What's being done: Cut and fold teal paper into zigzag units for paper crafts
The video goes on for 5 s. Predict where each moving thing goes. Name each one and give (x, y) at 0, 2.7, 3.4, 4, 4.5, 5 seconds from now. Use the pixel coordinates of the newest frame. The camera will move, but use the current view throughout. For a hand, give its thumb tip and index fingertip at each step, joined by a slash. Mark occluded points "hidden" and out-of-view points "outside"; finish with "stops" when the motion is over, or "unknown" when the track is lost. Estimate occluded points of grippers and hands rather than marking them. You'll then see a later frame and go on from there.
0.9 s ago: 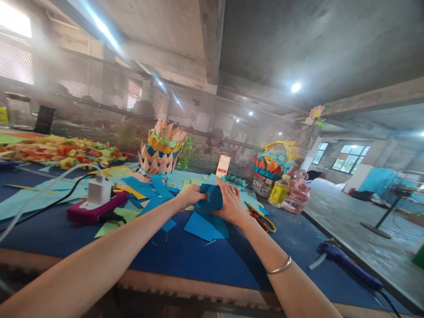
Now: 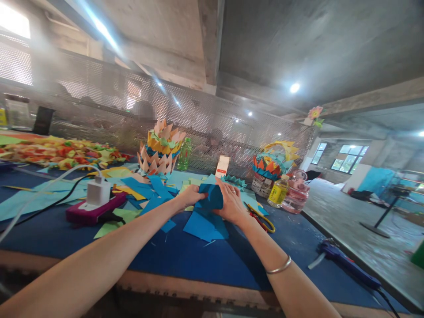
stack of teal paper: (211, 197) (196, 175) (200, 177) stops
red and yellow scissors: (260, 218) (223, 197) (221, 199) stops
left hand: (210, 196)/(206, 199) (200, 177)/(194, 177) (205, 180)/(198, 182) (207, 181)/(197, 184) (208, 182)/(192, 185) (207, 182)/(191, 185)
right hand: (213, 208)/(216, 177) (213, 193)/(221, 193) (217, 193)/(217, 198) (217, 193)/(218, 199) (215, 193)/(217, 200) (212, 194)/(218, 202)

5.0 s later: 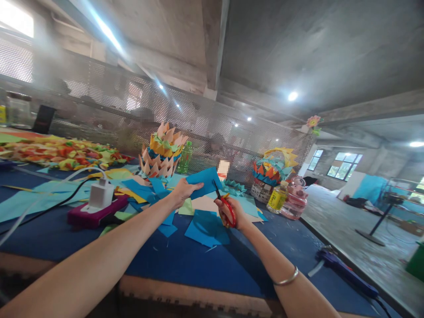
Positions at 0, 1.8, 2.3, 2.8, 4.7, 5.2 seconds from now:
stack of teal paper: (204, 182) (208, 189) (208, 188) (210, 192) (209, 198) (206, 194)
red and yellow scissors: (224, 206) (228, 209) (228, 208) (229, 209) (229, 209) (245, 218)
left hand: (209, 186)/(194, 189) (212, 190)/(207, 191) (211, 190)/(208, 190) (215, 195)/(212, 194) (216, 202)/(210, 200) (213, 198)/(205, 196)
right hand: (214, 199)/(219, 206) (216, 198)/(219, 208) (214, 200)/(220, 206) (218, 197)/(227, 212) (219, 195)/(225, 208) (244, 219)/(243, 215)

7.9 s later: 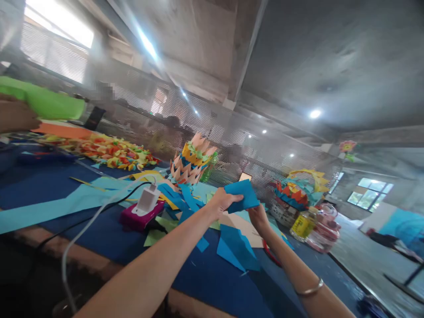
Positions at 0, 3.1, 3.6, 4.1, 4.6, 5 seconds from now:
stack of teal paper: (242, 196) (239, 217) (243, 220) (241, 221) (239, 221) (234, 224)
left hand: (250, 197)/(242, 196) (235, 217)/(236, 207) (249, 209)/(244, 210) (247, 208)/(243, 211) (236, 217)/(232, 218) (228, 207)/(228, 209)
right hand: (247, 198)/(244, 209) (245, 226)/(248, 212) (246, 227)/(253, 207) (249, 223)/(245, 214) (256, 219)/(255, 210) (240, 238)/(238, 225)

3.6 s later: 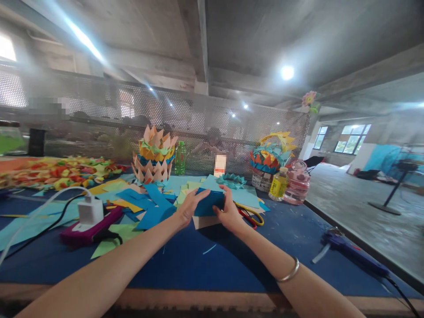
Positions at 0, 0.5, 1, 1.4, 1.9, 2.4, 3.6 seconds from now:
left hand: (210, 191)/(210, 193) (209, 191)/(210, 194) (205, 201)/(203, 203) (196, 194)/(197, 196) (208, 206)/(212, 204) (207, 205)/(209, 202) (210, 201)/(211, 200)
right hand: (215, 208)/(220, 187) (218, 203)/(213, 195) (226, 197)/(225, 189) (213, 219)/(212, 207) (217, 213)/(213, 212) (220, 198)/(216, 200) (224, 230)/(214, 220)

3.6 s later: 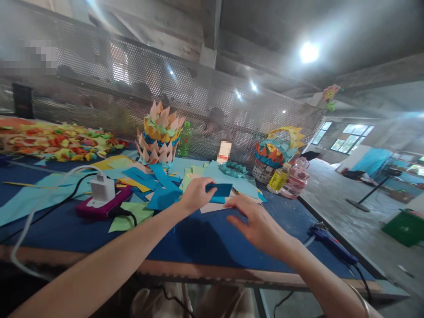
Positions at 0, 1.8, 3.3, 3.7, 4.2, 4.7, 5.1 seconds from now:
right hand: (231, 219)/(223, 210) (231, 233)/(229, 234) (232, 223)/(229, 225) (232, 223)/(229, 225) (232, 225)/(229, 227) stops

